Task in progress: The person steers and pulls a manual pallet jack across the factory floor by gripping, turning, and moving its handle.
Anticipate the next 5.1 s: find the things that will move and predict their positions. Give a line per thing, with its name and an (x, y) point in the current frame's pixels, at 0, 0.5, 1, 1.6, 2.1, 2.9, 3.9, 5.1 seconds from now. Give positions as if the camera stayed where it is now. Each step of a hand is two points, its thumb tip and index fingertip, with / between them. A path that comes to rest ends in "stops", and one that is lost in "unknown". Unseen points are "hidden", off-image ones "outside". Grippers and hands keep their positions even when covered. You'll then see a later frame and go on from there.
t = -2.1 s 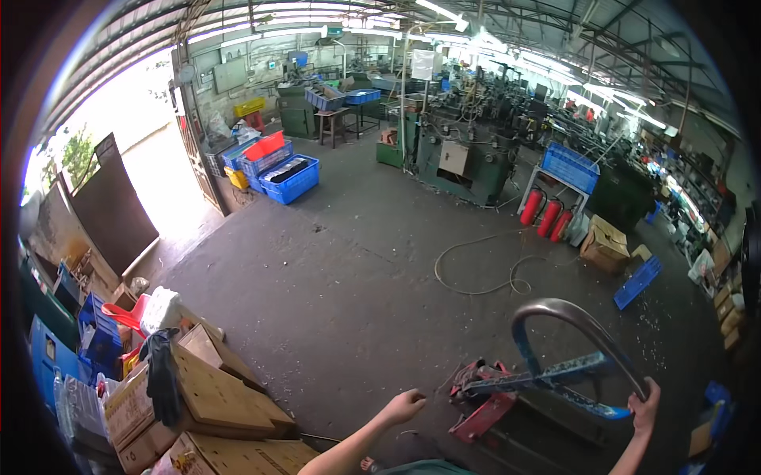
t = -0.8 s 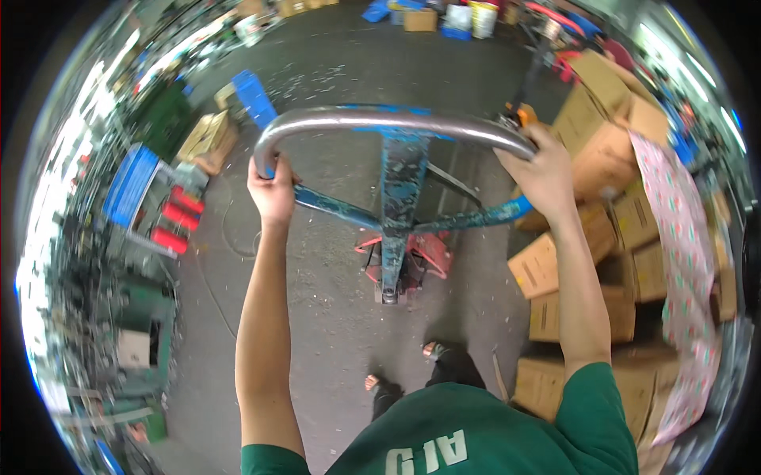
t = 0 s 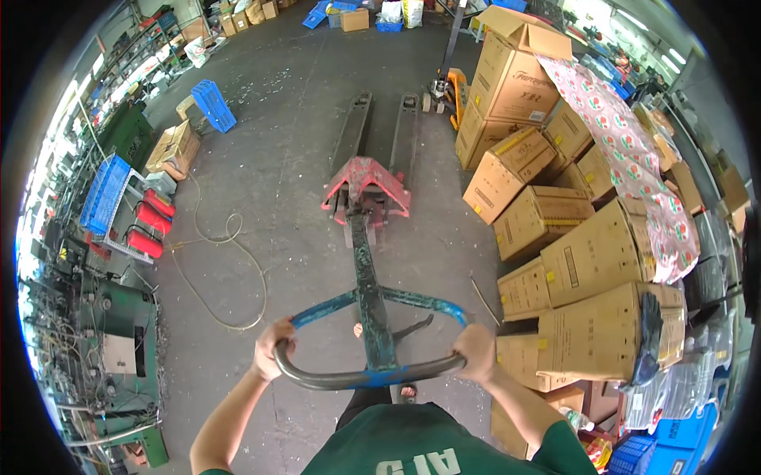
red pallet jack with blue handle: (364, 202) (356, 222) (319, 282) (358, 228) (360, 249) (351, 264) (375, 246) (359, 219)
left hand: (290, 339)/(286, 335) (364, 422)/(363, 417) (321, 288)/(314, 278) (362, 423)/(356, 421) (338, 405)/(336, 402) (340, 382)/(335, 381) (310, 282)/(309, 275) (312, 303)/(311, 298)
right hand: (450, 356)/(454, 350) (413, 418)/(418, 409) (406, 296)/(409, 280) (397, 430)/(403, 425) (372, 361)/(388, 354) (412, 388)/(422, 370) (430, 279)/(436, 268) (436, 305)/(448, 297)

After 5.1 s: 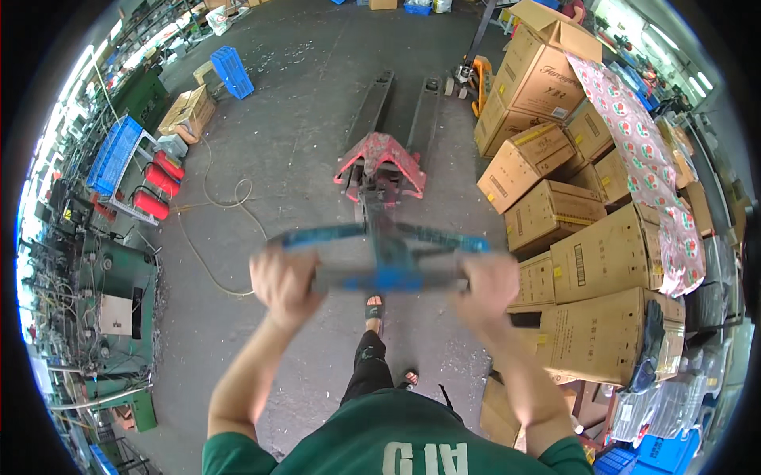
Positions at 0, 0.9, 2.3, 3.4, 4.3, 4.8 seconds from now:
red pallet jack with blue handle: (377, 180) (386, 180) (361, 154) (380, 147) (375, 145) (384, 180)
left hand: (318, 265)/(317, 259) (333, 387)/(334, 388) (307, 267)/(309, 270) (309, 167)/(304, 157) (312, 44)/(308, 39) (349, 397)/(349, 394)
right hand: (448, 280)/(461, 274) (431, 386)/(431, 378) (464, 288)/(471, 286) (469, 188)/(475, 173) (464, 61)/(467, 58) (425, 390)/(430, 385)

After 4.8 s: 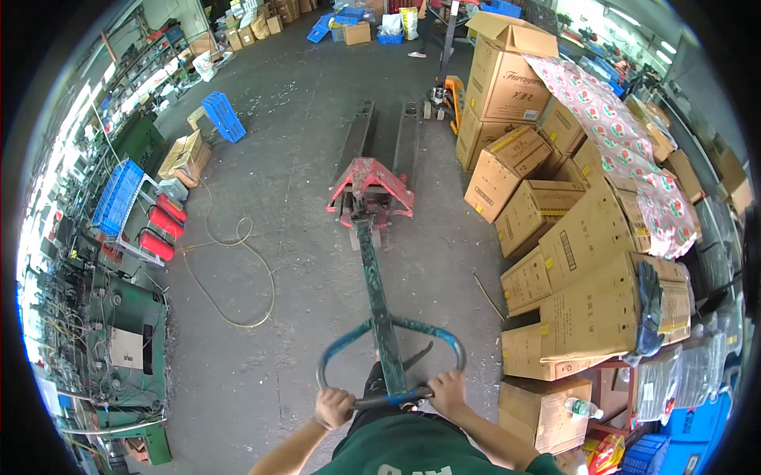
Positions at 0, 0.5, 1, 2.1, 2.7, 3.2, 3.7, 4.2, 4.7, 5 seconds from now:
red pallet jack with blue handle: (366, 199) (367, 203) (354, 193) (357, 209) (306, 205) (321, 180) (334, 151) (338, 134) (339, 131) (315, 114)
left hand: (353, 402)/(353, 398) (364, 410)/(358, 403) (347, 184)/(334, 165) (346, 406)/(342, 400) (269, 371)/(269, 369) (267, 338)/(268, 335) (272, 288)/(268, 281) (286, 259)/(282, 254) (273, 261)/(273, 253) (307, 96)/(300, 89)
right hand: (429, 391)/(432, 385) (411, 403)/(416, 394) (383, 185)/(398, 172) (376, 409)/(380, 405) (289, 385)/(301, 389) (287, 352)/(296, 355) (288, 299)/(300, 299) (305, 270)/(316, 271) (304, 276)/(318, 275) (336, 102)/(359, 94)

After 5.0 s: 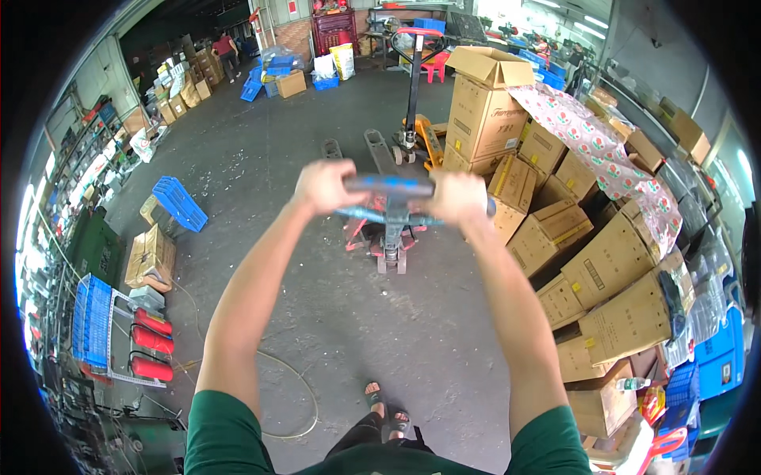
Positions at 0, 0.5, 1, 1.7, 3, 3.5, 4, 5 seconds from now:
red pallet jack with blue handle: (385, 226) (379, 225) (386, 237) (345, 248) (317, 249) (355, 228) (378, 232) (391, 225)
left hand: (362, 198)/(346, 187) (355, 280)/(341, 278) (377, 417)/(380, 406) outside (321, 325)/(319, 318) (378, 410)/(390, 400) (303, 313)/(306, 310) (332, 285)/(335, 284)
right hand: (416, 208)/(441, 194) (422, 285)/(439, 283) (424, 422)/(426, 420) (425, 289)/(437, 285) (446, 343)/(450, 338) (506, 380)/(508, 376) (464, 419)/(482, 414) (433, 413)/(453, 410)

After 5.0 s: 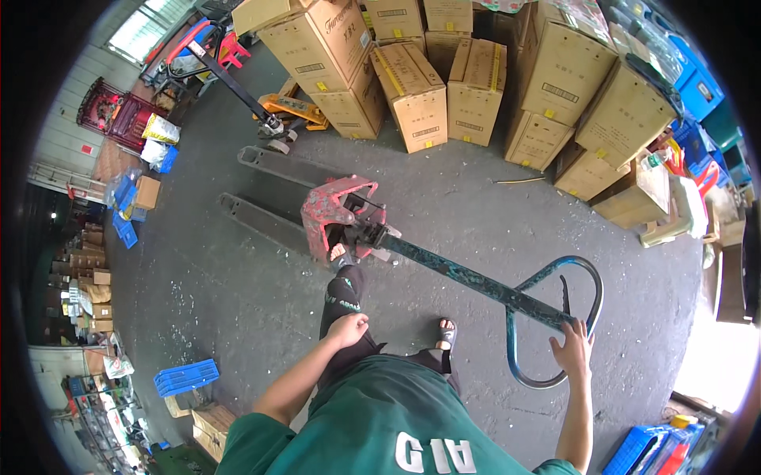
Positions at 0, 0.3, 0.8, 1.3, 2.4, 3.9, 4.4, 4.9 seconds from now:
red pallet jack with blue handle: (352, 224) (328, 232) (292, 237) (349, 227) (333, 234) (312, 241) (248, 271) (295, 235)
left hand: (366, 329)/(366, 322) (414, 303)/(417, 290) (369, 331)/(399, 310) (411, 335)/(414, 329) (201, 154)/(205, 128) (454, 328)/(456, 294) (210, 238)/(200, 209) (319, 314)/(325, 314)
right hand: (554, 345)/(565, 326) (547, 328)/(553, 300) (437, 270)/(444, 251) (549, 362)/(555, 355) (552, 331)/(551, 320) (554, 279)/(550, 243) (230, 105)/(265, 98) (532, 296)/(532, 274)

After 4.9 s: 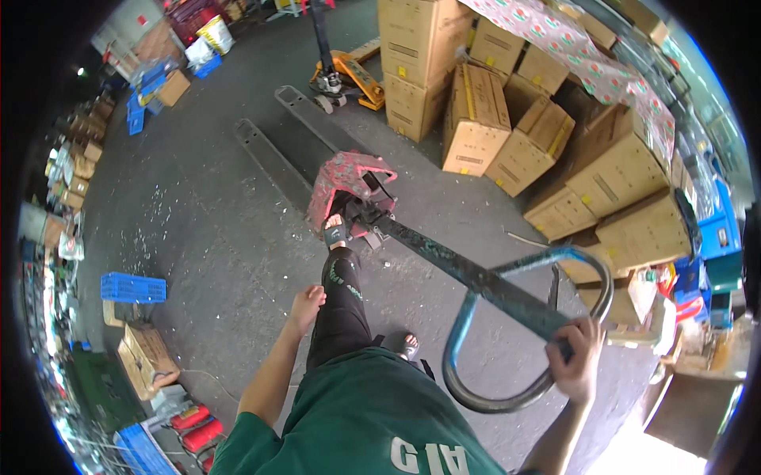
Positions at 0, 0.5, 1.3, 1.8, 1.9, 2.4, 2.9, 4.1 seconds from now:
red pallet jack with blue handle: (357, 204) (363, 205) (312, 247) (336, 224) (341, 225) (386, 214) (370, 211) (340, 201)
left hand: (319, 288)/(323, 289) (336, 302)/(337, 300) (367, 331)/(366, 320) (344, 344)/(345, 337) (343, 339)/(343, 333) (356, 322)/(354, 316) (348, 342)/(348, 332) (432, 360)/(458, 331)
right hand: (552, 351)/(559, 335) (512, 385)/(531, 372) (559, 215)/(553, 216) (388, 17)/(402, 22) (486, 89)/(489, 90) (557, 377)/(564, 361) (542, 365)/(543, 365) (585, 274)/(586, 268)

